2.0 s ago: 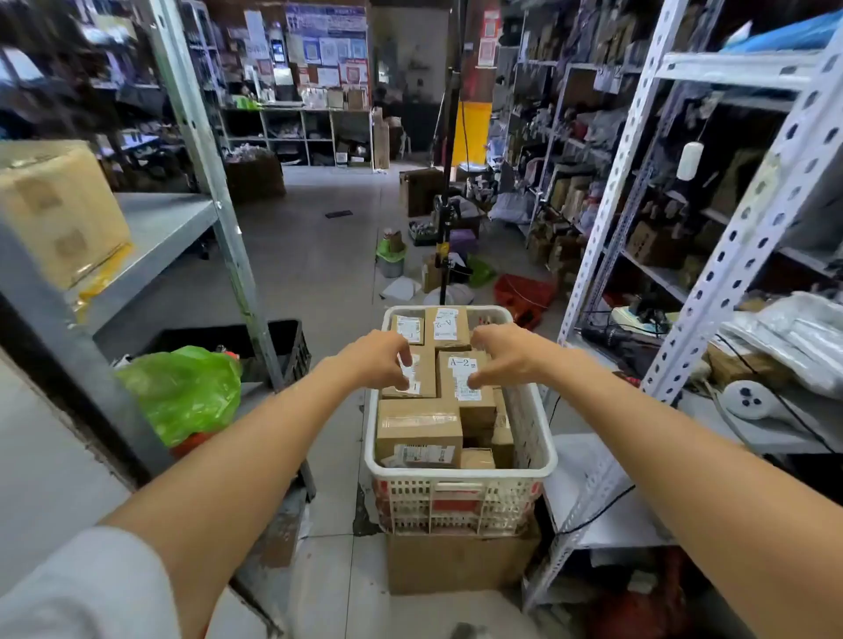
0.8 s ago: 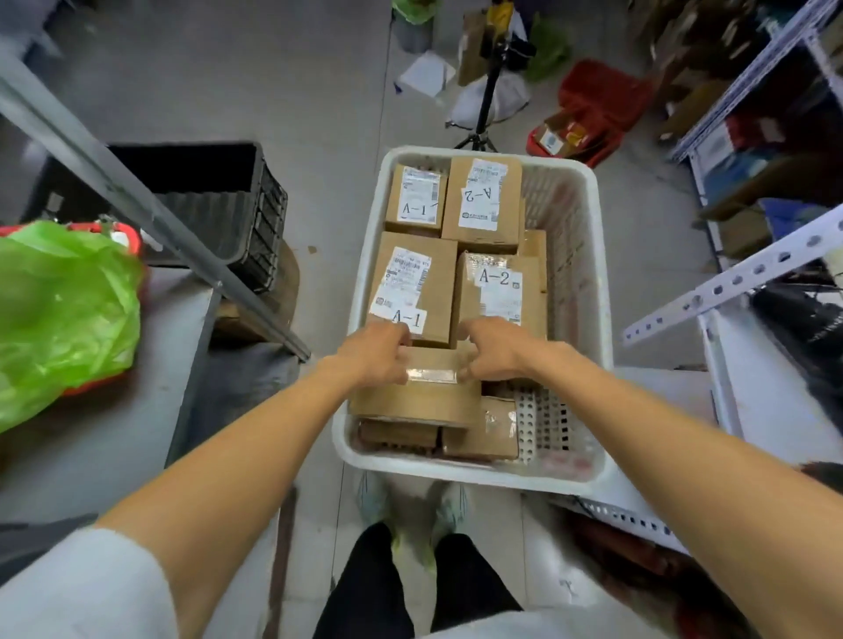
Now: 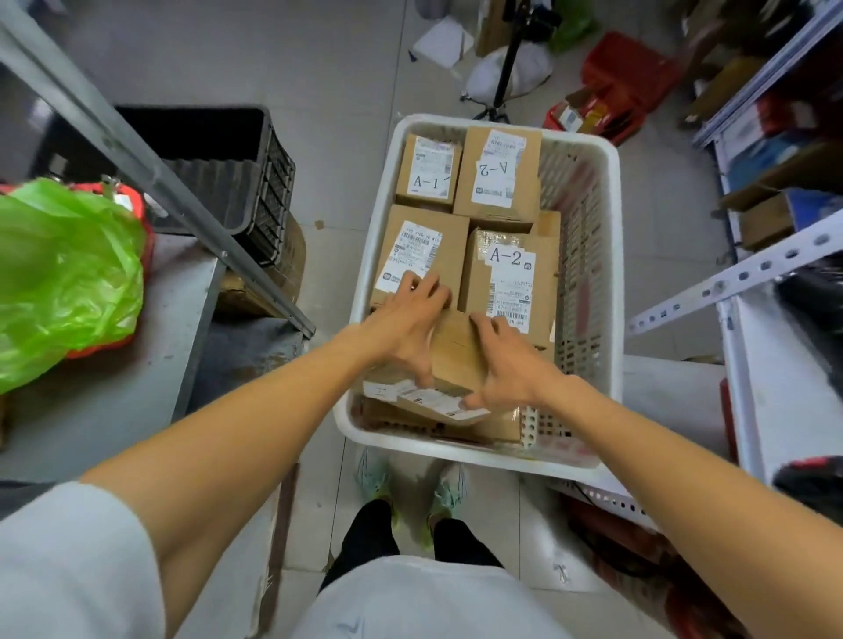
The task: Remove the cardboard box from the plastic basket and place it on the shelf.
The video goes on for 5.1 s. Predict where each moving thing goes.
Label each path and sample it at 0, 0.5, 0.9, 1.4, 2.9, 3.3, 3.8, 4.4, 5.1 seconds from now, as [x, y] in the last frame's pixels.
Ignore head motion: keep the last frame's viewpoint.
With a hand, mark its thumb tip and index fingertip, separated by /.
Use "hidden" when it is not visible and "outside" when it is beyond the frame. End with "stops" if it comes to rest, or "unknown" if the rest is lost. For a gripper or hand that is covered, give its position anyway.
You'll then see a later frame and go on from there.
cardboard box with tilted A-1 sticker: [441, 369] [526, 202] [545, 183] [584, 264] hidden hidden hidden hidden hidden
left hand: [430, 389]/[444, 308] [541, 235]/[511, 161] [560, 227]/[490, 138] [573, 296]/[546, 160] unknown
right hand: [456, 407]/[470, 313] [571, 244]/[583, 226] [592, 194]/[619, 138] [605, 314]/[694, 224] unknown

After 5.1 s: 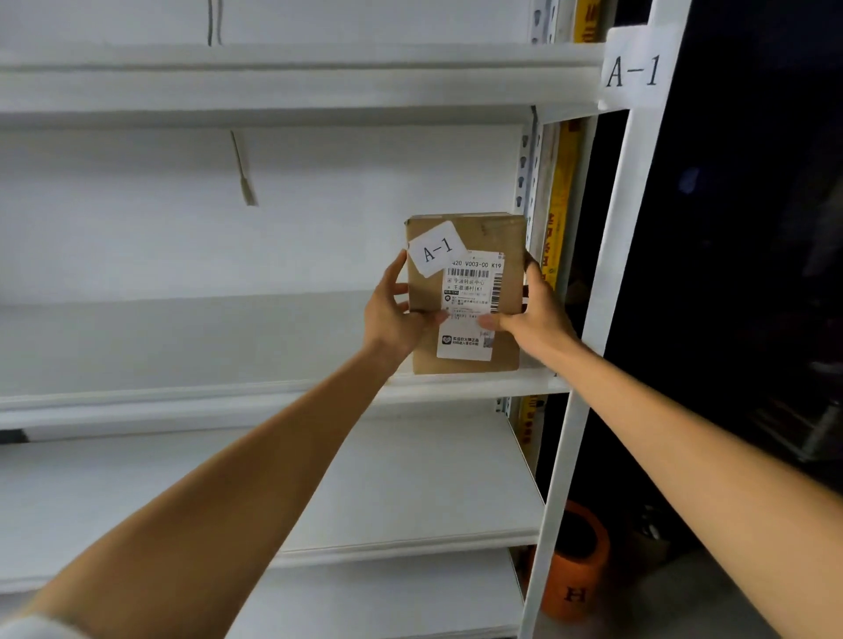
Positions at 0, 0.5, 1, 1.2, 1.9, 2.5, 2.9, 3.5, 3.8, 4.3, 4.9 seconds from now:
cardboard box with tilted A-1 sticker: [465, 292] [509, 285] [537, 289] [542, 291] [548, 288] hidden hidden hidden hidden hidden hidden
left hand: [445, 316]/[405, 256] [491, 313]/[453, 258] [512, 316]/[476, 259] [517, 318]/[481, 259] [297, 358]/[286, 324] unknown
right hand: [477, 319]/[509, 262] [502, 287]/[503, 212] [533, 279]/[518, 215] [545, 279]/[525, 218] [299, 321]/[297, 273] unknown

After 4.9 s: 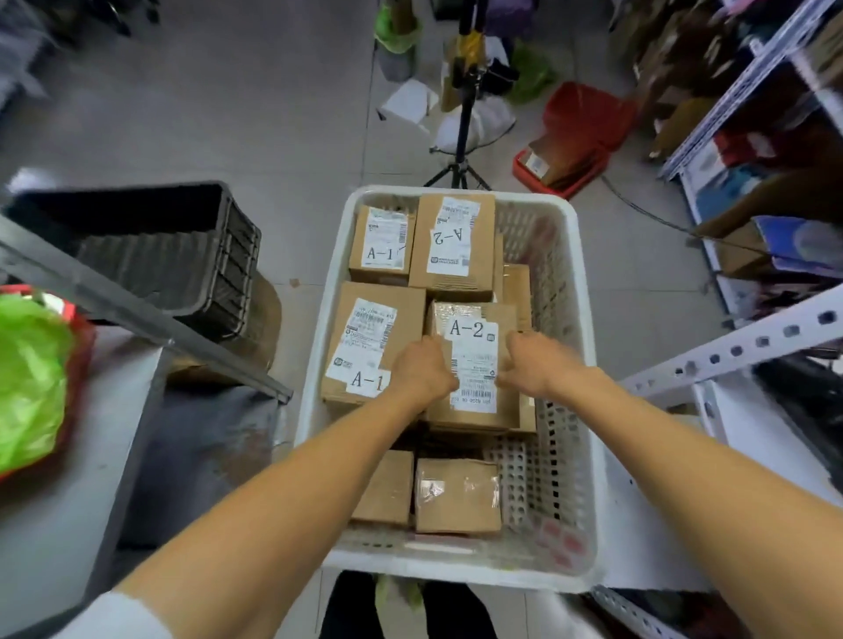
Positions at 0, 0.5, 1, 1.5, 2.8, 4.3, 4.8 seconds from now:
taped cardboard box with A-2 sticker: [473, 365] [489, 361] [498, 362] [518, 358] hidden hidden hidden
left hand: [451, 379]/[436, 355] [475, 391]/[450, 346] [493, 394]/[444, 331] [507, 408]/[475, 293] unknown
right hand: [495, 377]/[507, 351] [491, 408]/[522, 361] [490, 399]/[523, 339] [503, 422]/[578, 324] unknown

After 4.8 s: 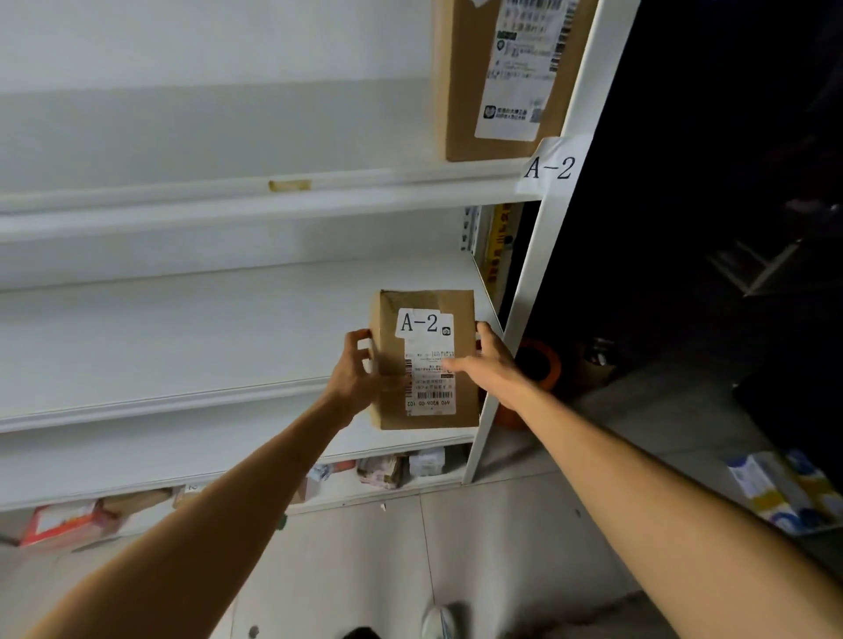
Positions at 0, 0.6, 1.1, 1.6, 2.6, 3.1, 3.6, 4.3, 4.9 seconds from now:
taped cardboard box with A-2 sticker: [424, 360] [425, 300] [431, 291] [439, 289] [407, 359] hidden hidden hidden hidden
left hand: [407, 382]/[377, 337] [412, 327]/[386, 290] [418, 337]/[397, 301] [424, 325]/[403, 289] outside unknown
right hand: [434, 364]/[474, 319] [458, 319]/[481, 286] [453, 333]/[490, 274] [466, 307]/[440, 267] outside unknown

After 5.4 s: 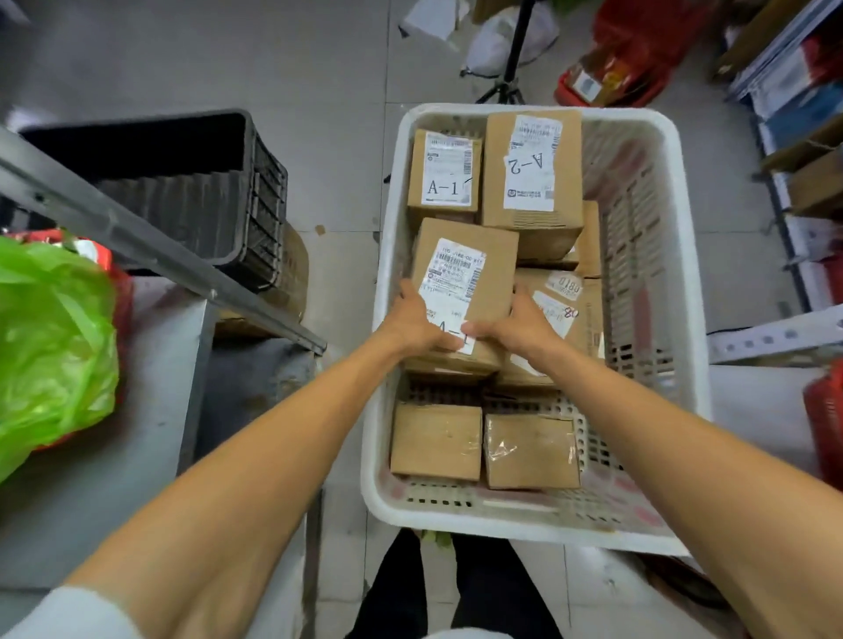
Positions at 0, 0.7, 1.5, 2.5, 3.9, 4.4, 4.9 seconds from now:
cardboard box with A-1 sticker below its shipping label: [458, 292] [505, 280] outside hidden hidden hidden hidden
left hand: [468, 347]/[411, 283] [509, 360]/[429, 234] outside unknown
right hand: [462, 331]/[501, 285] [500, 339]/[542, 266] outside unknown

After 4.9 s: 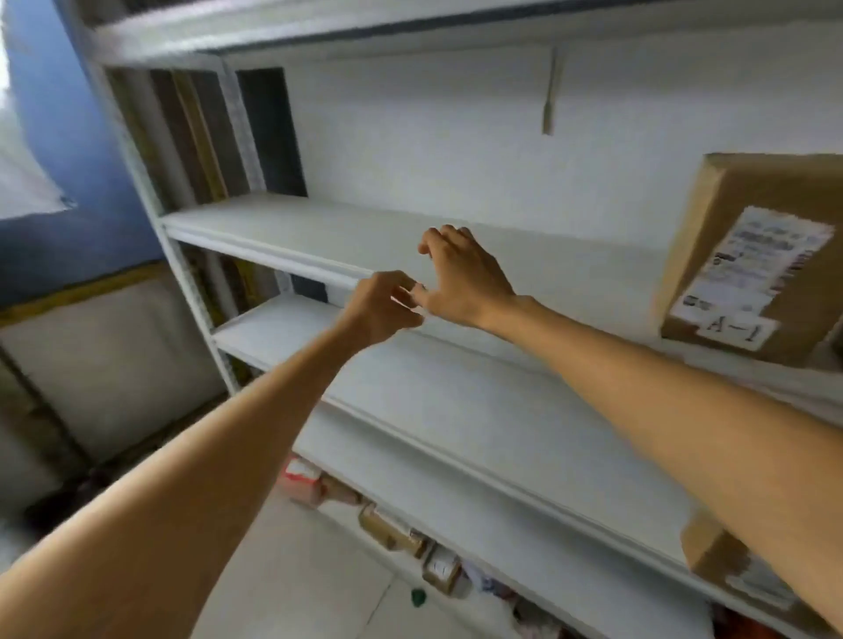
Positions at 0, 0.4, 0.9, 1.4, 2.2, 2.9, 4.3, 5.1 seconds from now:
left hand: [419, 321]/[417, 299] [9, 476]/[14, 442] outside unknown
right hand: [410, 281]/[421, 247] [67, 444]/[66, 410] outside unknown

